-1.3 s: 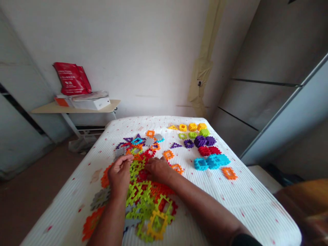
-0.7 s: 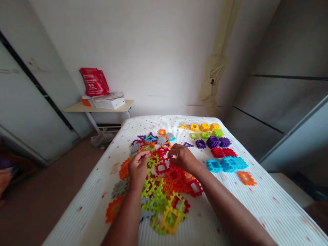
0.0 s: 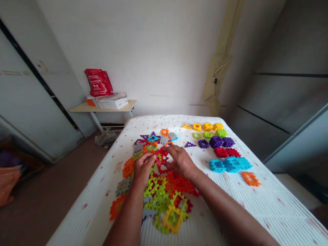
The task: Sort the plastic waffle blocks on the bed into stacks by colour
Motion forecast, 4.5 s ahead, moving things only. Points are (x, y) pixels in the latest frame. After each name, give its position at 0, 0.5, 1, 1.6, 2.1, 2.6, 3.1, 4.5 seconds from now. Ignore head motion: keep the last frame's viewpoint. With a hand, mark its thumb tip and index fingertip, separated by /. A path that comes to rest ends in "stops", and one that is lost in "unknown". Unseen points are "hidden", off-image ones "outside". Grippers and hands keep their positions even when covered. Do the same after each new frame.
red square frame block: (162, 156) (164, 159) (168, 155) (170, 155) (201, 151) (203, 154) (204, 156) (184, 151)
right hand: (166, 164)/(163, 152) (161, 170)/(159, 152) (166, 165)/(165, 151) (168, 164)/(166, 149) (201, 156)/(198, 148) unknown

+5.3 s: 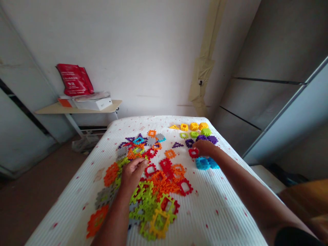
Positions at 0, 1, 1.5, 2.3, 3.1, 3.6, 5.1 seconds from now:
red waffle block: (166, 164) (166, 164) (165, 163) hidden (192, 141) (208, 147) (207, 147)
left hand: (147, 162)/(147, 163) (147, 162)/(147, 165) (147, 162)/(147, 163) (147, 163)/(148, 164) (152, 166)/(153, 163) stops
right hand: (198, 154)/(194, 151) (181, 160)/(175, 155) (170, 167)/(162, 161) unknown

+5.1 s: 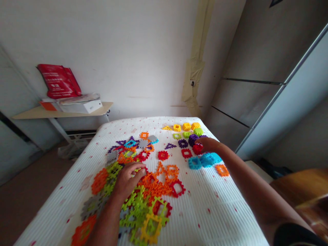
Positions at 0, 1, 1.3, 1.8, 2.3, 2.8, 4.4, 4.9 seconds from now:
red waffle block: (163, 155) (161, 155) (162, 154) (193, 142) (199, 147) stops
grey gear block: (143, 143) (143, 143) (143, 143) (143, 143) (143, 143) (143, 143) hidden (149, 129)
right hand: (202, 152)/(195, 146) (160, 160)/(162, 153) (163, 158)/(163, 150) (193, 147)/(189, 139) (202, 152)/(196, 145) (203, 150)/(196, 142) (174, 176)/(176, 181) (174, 176)/(176, 181)

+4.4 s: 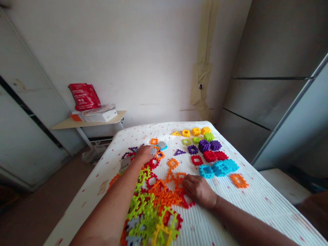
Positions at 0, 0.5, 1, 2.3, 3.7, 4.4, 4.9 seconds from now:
grey gear block: hidden (158, 135) (165, 135) (164, 136) hidden hidden hidden
grey gear block: (162, 144) (162, 144) (162, 144) (155, 151) (166, 136) stops

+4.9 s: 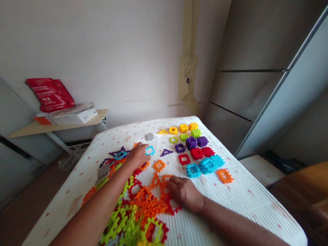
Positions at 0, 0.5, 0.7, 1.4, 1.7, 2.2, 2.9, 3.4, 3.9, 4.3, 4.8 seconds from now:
light blue square frame block: (150, 150) (148, 192) (149, 195) (160, 205) (164, 207) (163, 208) (163, 208) (162, 210) (191, 172) stops
left hand: (147, 156)/(149, 148) (145, 195)/(146, 180) (145, 196)/(146, 183) (157, 203)/(161, 186) (159, 206)/(165, 188) (154, 201)/(155, 182) (158, 204)/(157, 182) (157, 204)/(156, 183) (153, 201)/(151, 182) (154, 202)/(152, 184) (154, 203)/(154, 184)
right hand: (169, 188)/(172, 194) (170, 191)/(171, 194) (182, 185)/(178, 185) (171, 217)/(165, 191) (171, 217)/(166, 193) (172, 215)/(166, 194) (170, 217)/(164, 194) (163, 216)/(159, 194) (192, 176)/(184, 165) (195, 176)/(189, 168) (196, 177)/(186, 165)

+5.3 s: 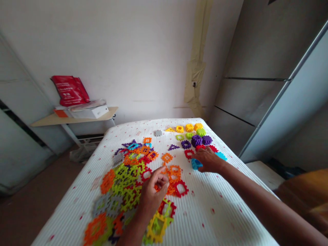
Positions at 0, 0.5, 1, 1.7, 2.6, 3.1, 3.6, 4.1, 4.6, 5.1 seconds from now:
orange square frame block: (175, 171) (175, 171) (175, 171) (175, 171) (175, 171) (175, 171) (170, 172) (172, 177) (180, 184) (216, 177)
left hand: (165, 184)/(165, 169) (164, 181)/(165, 169) (161, 179)/(163, 171) (165, 182)/(170, 179) (172, 175)/(173, 171) (170, 175)/(172, 169) (162, 179)/(165, 171) (163, 183)/(167, 175) (173, 187)/(177, 181) (169, 180)/(172, 172)
right hand: (200, 168)/(191, 158) (189, 171)/(188, 168) (184, 180)/(187, 185) (184, 176)/(185, 181) (184, 177)/(185, 182) (184, 177)/(185, 182) (184, 177)/(185, 182) (183, 183)/(179, 175) (184, 191)/(179, 178) (221, 184)/(215, 180)

